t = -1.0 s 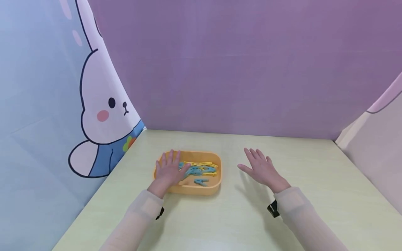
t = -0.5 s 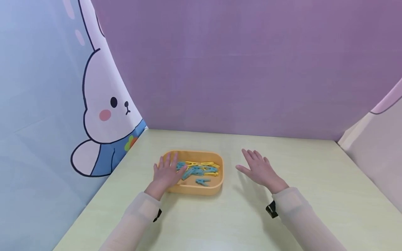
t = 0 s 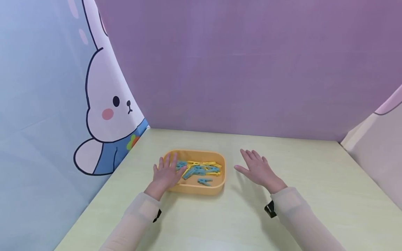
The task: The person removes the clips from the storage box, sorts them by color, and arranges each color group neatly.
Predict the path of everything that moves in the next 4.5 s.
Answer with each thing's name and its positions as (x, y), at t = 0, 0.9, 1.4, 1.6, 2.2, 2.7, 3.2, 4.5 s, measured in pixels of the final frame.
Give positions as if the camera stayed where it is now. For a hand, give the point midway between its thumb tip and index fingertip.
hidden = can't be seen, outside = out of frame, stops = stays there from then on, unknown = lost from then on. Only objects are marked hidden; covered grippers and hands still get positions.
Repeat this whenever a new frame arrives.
right hand: (238, 158) (236, 160) (232, 161) (231, 161) (225, 161) (220, 161) (216, 162) (207, 166)

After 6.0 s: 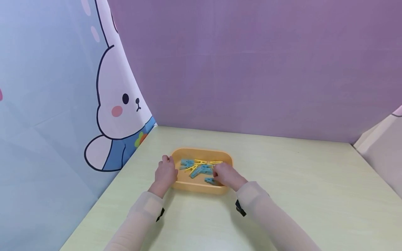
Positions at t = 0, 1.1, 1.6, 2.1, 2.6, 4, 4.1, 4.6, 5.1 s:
blue clothespin: (211, 181) (211, 181) (212, 181) (212, 180) (212, 181) (210, 180) (210, 180) (210, 175) (212, 168)
right hand: (213, 179) (215, 178) (215, 178) (215, 179) (214, 178) (213, 181) (212, 180) (211, 173) (215, 169)

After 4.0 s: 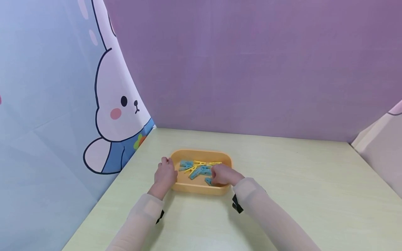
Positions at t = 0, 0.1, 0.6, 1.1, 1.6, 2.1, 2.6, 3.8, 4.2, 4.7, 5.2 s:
blue clothespin: (209, 181) (209, 181) (209, 176) (211, 170) (216, 163) (221, 159) (228, 154) (240, 162) (239, 166) stops
right hand: (212, 182) (211, 181) (210, 174) (214, 171) (218, 165) (223, 161) (229, 157) (241, 165) (241, 169) stops

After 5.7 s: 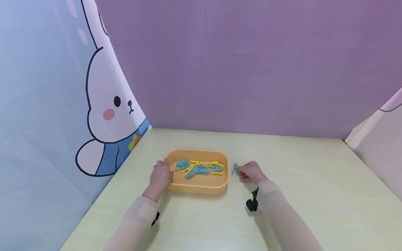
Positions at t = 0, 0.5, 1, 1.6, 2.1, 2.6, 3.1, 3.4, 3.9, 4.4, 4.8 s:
right hand: (237, 171) (240, 164) (232, 155) (220, 152) (214, 153) (208, 157) (204, 162) (203, 166) (202, 169) (202, 171) (203, 172)

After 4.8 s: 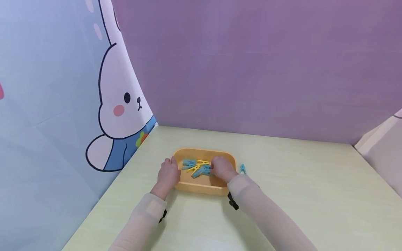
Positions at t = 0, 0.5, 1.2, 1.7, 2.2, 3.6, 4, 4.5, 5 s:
blue clothespin: (208, 170) (208, 171) (210, 169) (212, 165) (215, 161) (235, 152) (241, 153) (246, 155) (250, 163)
right hand: (210, 172) (212, 172) (216, 170) (216, 167) (218, 164) (238, 155) (244, 157) (249, 159) (253, 168)

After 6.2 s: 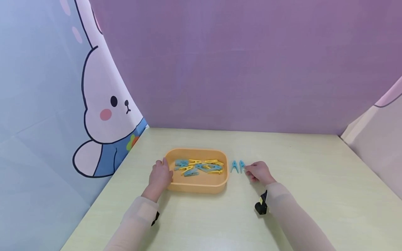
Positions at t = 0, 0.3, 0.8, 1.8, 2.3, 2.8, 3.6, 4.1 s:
right hand: (245, 170) (245, 170) (246, 172) (247, 168) (238, 158) (222, 156) (205, 159) (198, 161)

